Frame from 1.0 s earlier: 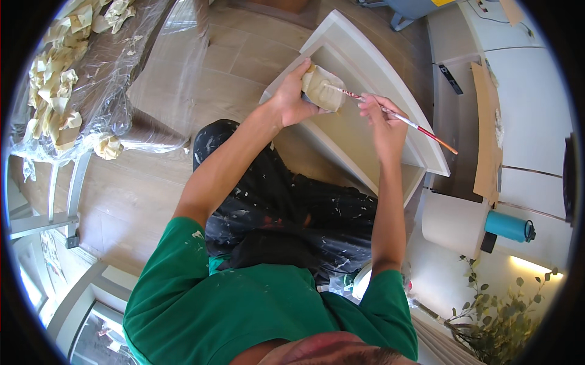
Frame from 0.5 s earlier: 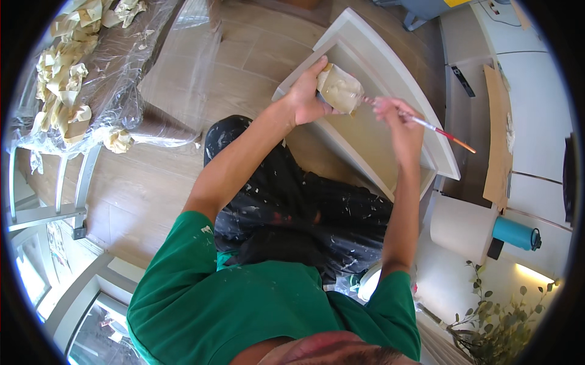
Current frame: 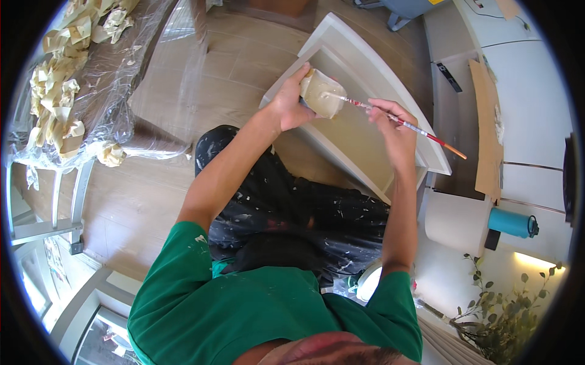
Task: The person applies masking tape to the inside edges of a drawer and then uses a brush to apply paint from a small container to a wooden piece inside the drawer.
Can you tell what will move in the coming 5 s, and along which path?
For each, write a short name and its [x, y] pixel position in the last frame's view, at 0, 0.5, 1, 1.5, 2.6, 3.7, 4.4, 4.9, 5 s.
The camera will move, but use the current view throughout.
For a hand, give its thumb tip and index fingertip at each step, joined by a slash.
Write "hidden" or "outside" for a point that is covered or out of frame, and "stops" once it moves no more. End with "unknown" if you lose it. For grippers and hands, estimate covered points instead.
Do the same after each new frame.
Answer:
small tape-lined paint container: [323, 93] [325, 98] [322, 95] [322, 94] [285, 18] [256, 25] stops
thin red and white paintbrush: [398, 120] [405, 127] [413, 130] [402, 117] [362, 121] [329, 98] stops
left hand: [307, 65]/[332, 76] [311, 67]/[337, 81] [309, 65]/[332, 76] [307, 66]/[334, 77] [256, 4]/[283, 6] [231, 13]/[254, 12] stops
right hand: [374, 110]/[370, 103] [380, 120]/[377, 111] [390, 124]/[386, 115] [394, 107]/[387, 111] [353, 105]/[347, 99] [316, 83]/[315, 75] stops

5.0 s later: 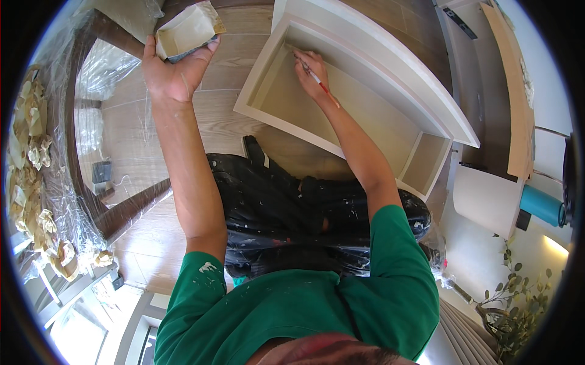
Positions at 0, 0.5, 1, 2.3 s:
right hand: [297, 63]/[295, 52] [296, 63]/[294, 53] [297, 64]/[293, 56] [294, 71]/[288, 65]

